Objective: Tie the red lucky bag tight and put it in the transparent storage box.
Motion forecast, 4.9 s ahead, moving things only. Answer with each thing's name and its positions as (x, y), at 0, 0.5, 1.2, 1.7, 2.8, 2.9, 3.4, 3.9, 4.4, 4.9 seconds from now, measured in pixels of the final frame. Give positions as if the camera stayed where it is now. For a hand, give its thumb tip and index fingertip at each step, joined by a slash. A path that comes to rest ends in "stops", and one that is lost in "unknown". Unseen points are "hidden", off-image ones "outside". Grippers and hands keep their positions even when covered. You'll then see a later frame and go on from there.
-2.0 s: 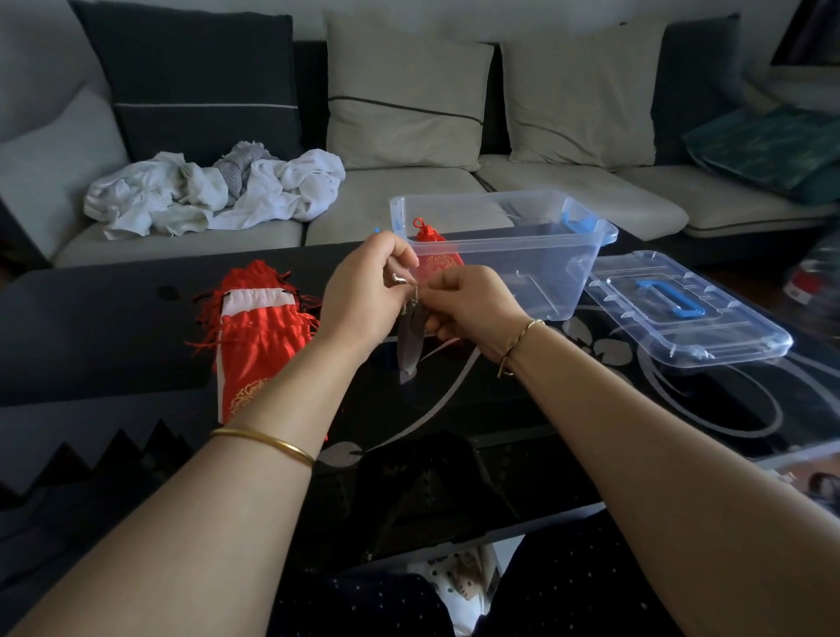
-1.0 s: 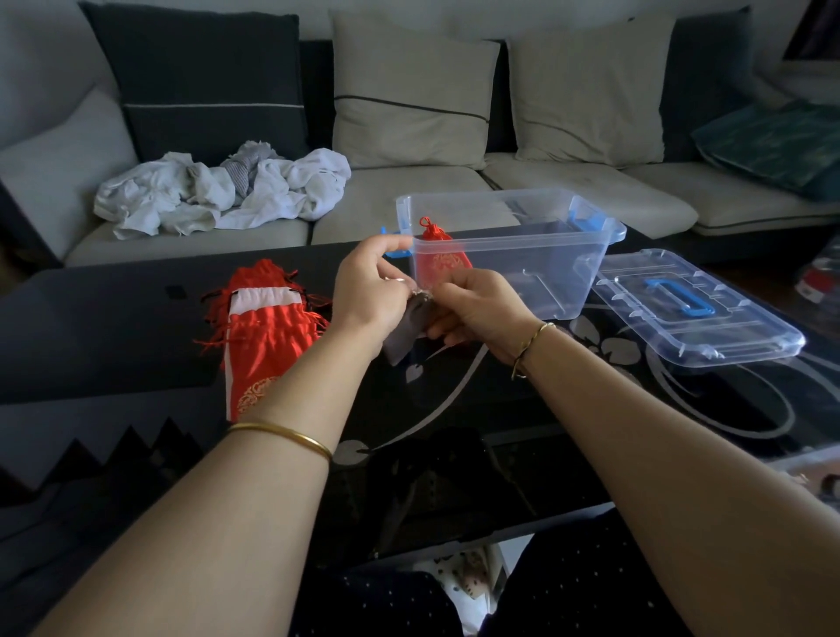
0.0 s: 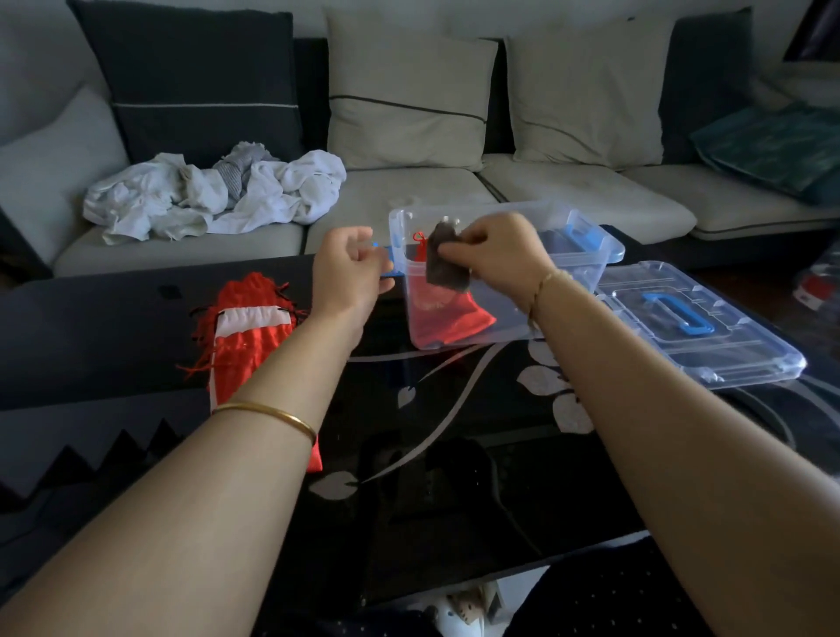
small gray drawstring bag: (446, 259) (429, 288) stops
red drawstring bag with gold emblem: (252, 372) (252, 372) (240, 431) (402, 366) (404, 368) (402, 379) (394, 407) (408, 420) (400, 410) (396, 438)
left hand: (380, 251)/(371, 230) (283, 303)/(295, 283) (267, 344)/(269, 331) (366, 307)/(377, 304) (329, 312)/(339, 320) (316, 306)/(300, 320) (415, 272)/(424, 272) (431, 274)/(438, 282) (418, 300)/(430, 286) (414, 274)/(426, 239)
right hand: (439, 246)/(464, 267) (429, 232)/(415, 236) (321, 355)/(320, 353) (448, 315)/(447, 305) (492, 286)/(491, 301) (508, 289)/(510, 296) (456, 230)/(443, 261) (435, 266)/(429, 301) (444, 287)/(433, 307) (416, 291)/(408, 307)

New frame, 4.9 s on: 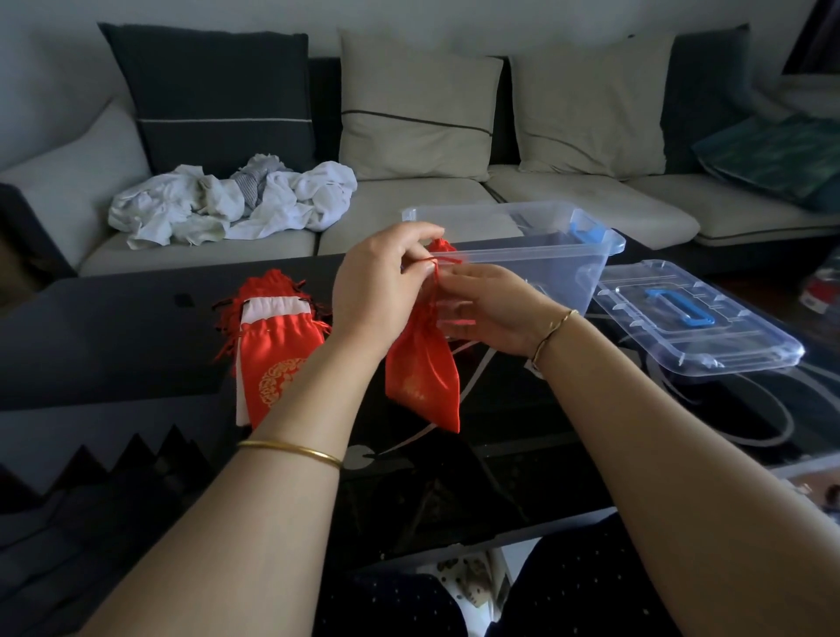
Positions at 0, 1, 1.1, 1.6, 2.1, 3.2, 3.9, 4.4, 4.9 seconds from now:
red drawstring bag with gold emblem: (423, 366) (423, 367) (436, 370) (438, 369) (423, 368) (441, 351) (438, 327) (454, 222) (448, 265)
left hand: (430, 257)/(441, 226) (417, 264)/(426, 281) (439, 286)/(439, 295) (432, 279)/(435, 289) (413, 281)/(420, 287) (412, 280)/(412, 284) (395, 260)/(405, 265) (373, 245)/(376, 239) (335, 267)/(341, 256)
right hand: (431, 274)/(423, 287) (482, 244)/(473, 268) (463, 233)/(455, 262) (446, 280)/(444, 280) (424, 294)/(421, 288) (445, 291)/(445, 302) (445, 326)/(455, 302) (463, 210)/(468, 213) (471, 234)/(468, 238)

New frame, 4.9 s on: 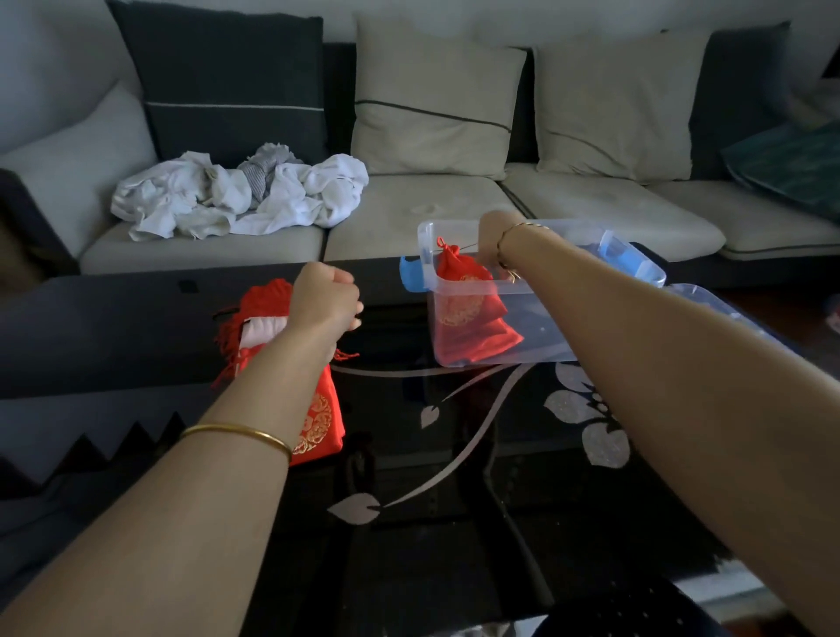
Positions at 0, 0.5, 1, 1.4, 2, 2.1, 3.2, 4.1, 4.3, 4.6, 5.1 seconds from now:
red drawstring bag with gold emblem: (302, 405) (289, 414) (361, 393) (453, 383) (453, 383) (456, 387) (440, 412) (461, 428) (445, 412) (463, 450) (488, 434)
left hand: (343, 292)/(350, 279) (258, 374)/(230, 359) (323, 335)/(329, 339) (403, 326)/(416, 323) (380, 331)/(393, 332) (380, 331)/(388, 337) (407, 253)/(433, 285) (458, 303)/(465, 309) (453, 319)/(460, 312) (459, 315)/(476, 299) (448, 310)/(464, 298)
right hand: (493, 257)/(491, 263) (310, 382)/(332, 393) (384, 364)/(388, 352) (493, 345)/(507, 302) (523, 328)/(513, 335) (527, 326)/(516, 336) (546, 261)/(528, 283) (468, 295)/(458, 326) (460, 326)/(472, 360) (462, 325)/(438, 320) (470, 304)/(448, 319)

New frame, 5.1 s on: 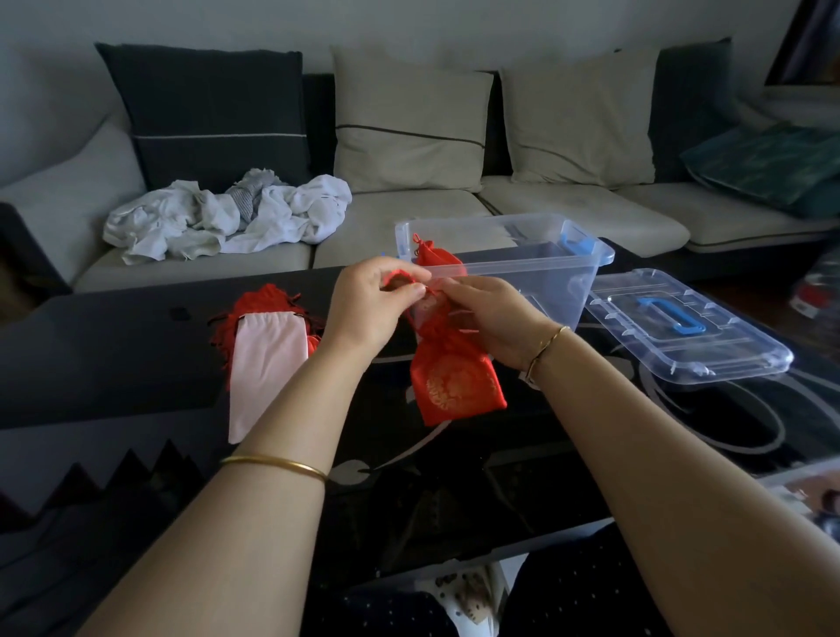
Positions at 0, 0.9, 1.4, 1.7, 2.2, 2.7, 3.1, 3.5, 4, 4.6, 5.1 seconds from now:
red drawstring bag with gold emblem: (454, 376) (407, 357) (455, 378) (444, 375) (441, 375) (407, 375) (430, 369) (443, 369) (437, 360) (445, 219) (438, 267)
left hand: (420, 285)/(432, 272) (374, 267)/(390, 282) (454, 305)/(446, 318) (431, 300)/(433, 307) (412, 299)/(417, 301) (406, 286)/(410, 277) (438, 300)/(431, 293) (411, 293)/(410, 296) (386, 284)/(388, 296) (377, 247)/(384, 242) (370, 250)/(374, 243)
right hand: (440, 280)/(421, 296) (479, 292)/(478, 305) (449, 251)/(442, 281) (446, 304)/(439, 301) (422, 311)/(422, 304) (437, 302)/(451, 315) (437, 301)/(442, 317) (442, 299)/(443, 312) (420, 327)/(426, 312) (471, 209)/(461, 175) (422, 233)/(422, 233)

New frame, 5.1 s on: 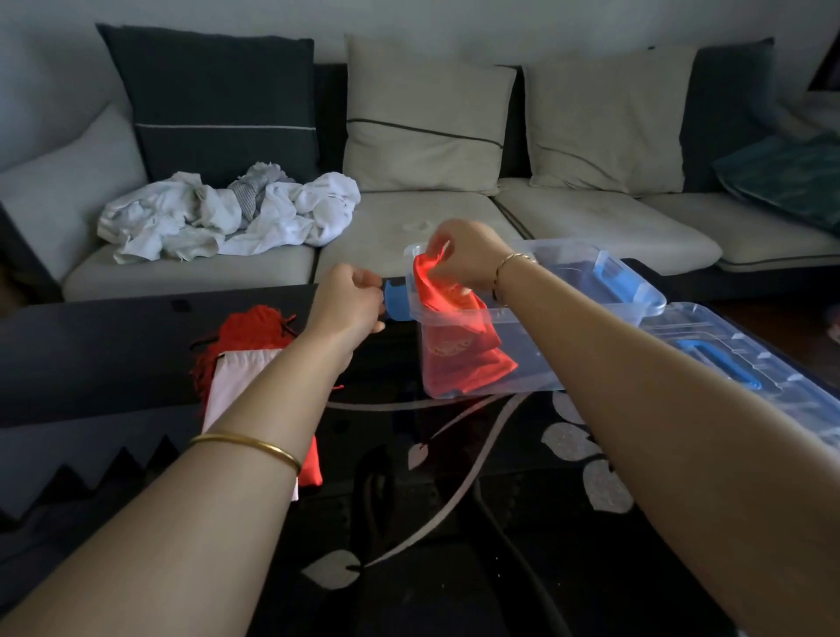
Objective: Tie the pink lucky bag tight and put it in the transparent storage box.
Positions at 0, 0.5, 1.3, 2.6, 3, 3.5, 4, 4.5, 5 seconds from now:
red drawstring bag with gold emblem: (454, 313) (457, 326) stops
pink drawstring bag: (239, 390) (239, 390) (286, 410) (434, 404) (421, 391) (426, 438) (433, 434) (402, 435) (435, 396)
left hand: (373, 286)/(378, 277) (337, 308)/(349, 298) (232, 395)/(201, 395) (361, 352)/(372, 367) (348, 300)/(362, 334) (465, 388)/(454, 402) (436, 362)/(446, 389) (418, 357)/(429, 371) (411, 333)/(408, 325)
right hand: (435, 265)/(435, 263) (432, 288)/(434, 285) (299, 425)/(297, 419) (514, 352)/(514, 366) (522, 374)/(528, 385) (492, 338)/(489, 347) (452, 366)/(429, 366) (418, 387)/(425, 374) (452, 366)/(463, 382)

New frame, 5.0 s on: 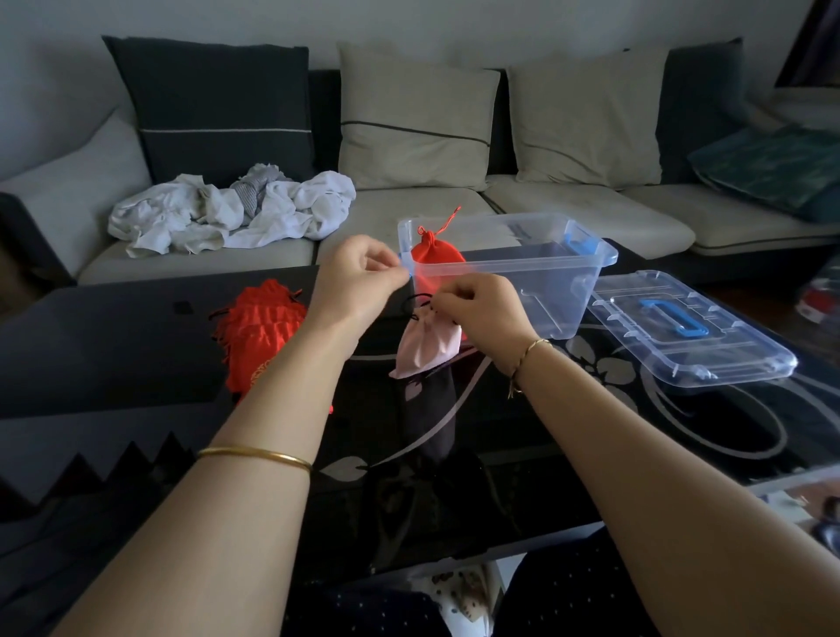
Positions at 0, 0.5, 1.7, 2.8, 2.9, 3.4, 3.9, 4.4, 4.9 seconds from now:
pink drawstring bag: (427, 343) (427, 331) (411, 339) (460, 364) (459, 363) (451, 354) (420, 345) (433, 355) (436, 348)
left hand: (403, 270)/(401, 262) (432, 301)/(432, 287) (365, 249)/(364, 270) (422, 299)/(429, 317) (419, 299)/(428, 317) (414, 293)/(419, 301) (405, 293)/(406, 301) (388, 294)/(398, 290) (426, 293)/(434, 287)
right hand: (438, 302)/(448, 317) (436, 293)/(435, 312) (460, 300)/(463, 311) (433, 308)/(432, 299) (430, 314)/(427, 298) (445, 297)/(435, 285) (407, 312)/(407, 301) (426, 311)/(430, 323) (435, 300)/(438, 306)

